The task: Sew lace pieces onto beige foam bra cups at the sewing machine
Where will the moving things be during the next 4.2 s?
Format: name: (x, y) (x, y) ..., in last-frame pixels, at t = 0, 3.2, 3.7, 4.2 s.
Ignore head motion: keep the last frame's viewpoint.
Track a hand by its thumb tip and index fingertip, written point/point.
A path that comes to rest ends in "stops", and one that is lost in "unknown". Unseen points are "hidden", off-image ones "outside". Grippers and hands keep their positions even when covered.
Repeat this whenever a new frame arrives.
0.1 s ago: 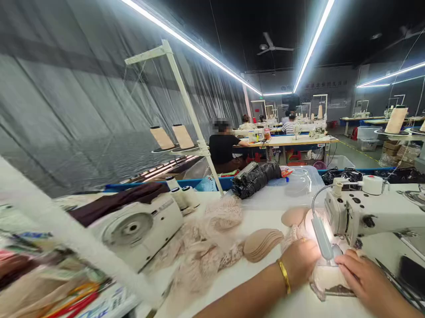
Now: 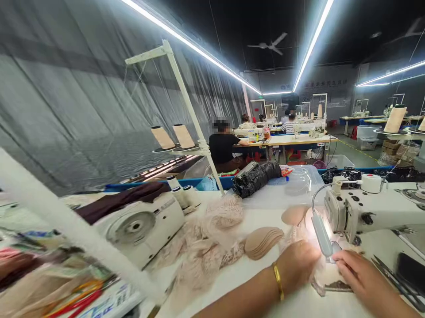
beige foam bra cup with lace: (329, 272) (339, 289) (338, 278) (337, 280)
left hand: (315, 268)/(316, 270) outside/(317, 312) (322, 303)/(313, 295) (324, 308)/(316, 294)
right hand: (335, 263)/(331, 264) (343, 269)/(330, 278) unknown

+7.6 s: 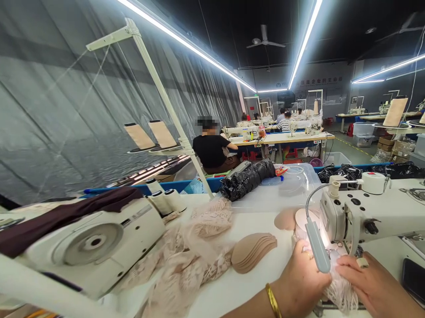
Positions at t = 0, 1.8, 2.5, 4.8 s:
beige foam bra cup with lace: (340, 284) hidden (333, 307) (335, 301)
black thread snips: hidden (376, 286) (349, 293) (337, 286)
right hand: (353, 278)/(335, 274) (384, 293)/(372, 286) (343, 294)/(336, 276) (353, 303)/(337, 281)

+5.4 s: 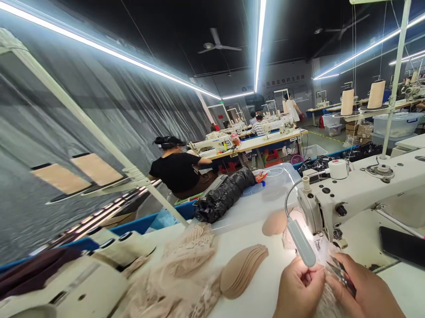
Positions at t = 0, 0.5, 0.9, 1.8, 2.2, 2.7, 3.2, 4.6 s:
beige foam bra cup with lace: (328, 293) (326, 292) (325, 294) (325, 296) (332, 294) (333, 298) (333, 301) (332, 303)
black thread snips: (343, 275) (346, 274) (342, 268) (339, 274) (352, 271) (350, 280) (349, 289) (348, 289)
left hand: (321, 270)/(319, 282) (320, 268)/(311, 277) (321, 270)/(312, 286) (324, 272)/(318, 286) (314, 282)/(322, 287) (316, 282)/(327, 284) (317, 281)/(323, 285) (312, 281)/(320, 285)
right hand: (332, 273)/(328, 262) (332, 269)/(331, 274) (328, 265)/(331, 277) (328, 269)/(332, 279) (336, 267)/(341, 283) (339, 281)/(333, 267) (341, 291)/(334, 291) (341, 292)/(332, 286)

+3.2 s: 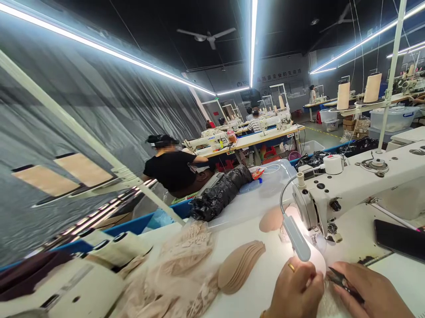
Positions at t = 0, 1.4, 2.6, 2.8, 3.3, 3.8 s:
beige foam bra cup with lace: (328, 293) (328, 295) (330, 298) (330, 298) (322, 275) (327, 294)
black thread snips: (343, 283) (343, 282) (342, 287) (349, 279) (370, 256) (370, 256)
left hand: (312, 276)/(319, 279) (308, 275)/(316, 278) (313, 277)/(323, 278) (308, 276)/(318, 282) (321, 276)/(320, 278) (319, 283)/(332, 276)
right hand: (336, 284)/(330, 284) (336, 285)/(327, 279) (335, 285)/(331, 291) (343, 276)/(338, 280) unknown

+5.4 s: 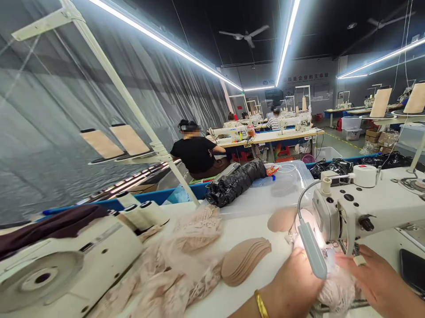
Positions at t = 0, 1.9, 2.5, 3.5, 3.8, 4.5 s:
left hand: (328, 277)/(326, 289) (329, 271)/(334, 285) (327, 273)/(319, 287) (325, 272)/(325, 282) (325, 271)/(327, 273) (327, 273)/(329, 285)

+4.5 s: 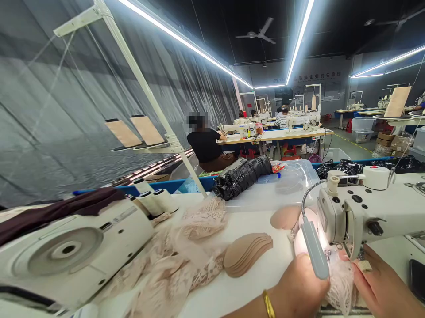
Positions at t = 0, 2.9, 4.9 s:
beige foam bra cup with lace: (339, 281) (327, 270) (335, 276)
left hand: (329, 275)/(330, 287) outside/(319, 294) (318, 277)/(320, 284)

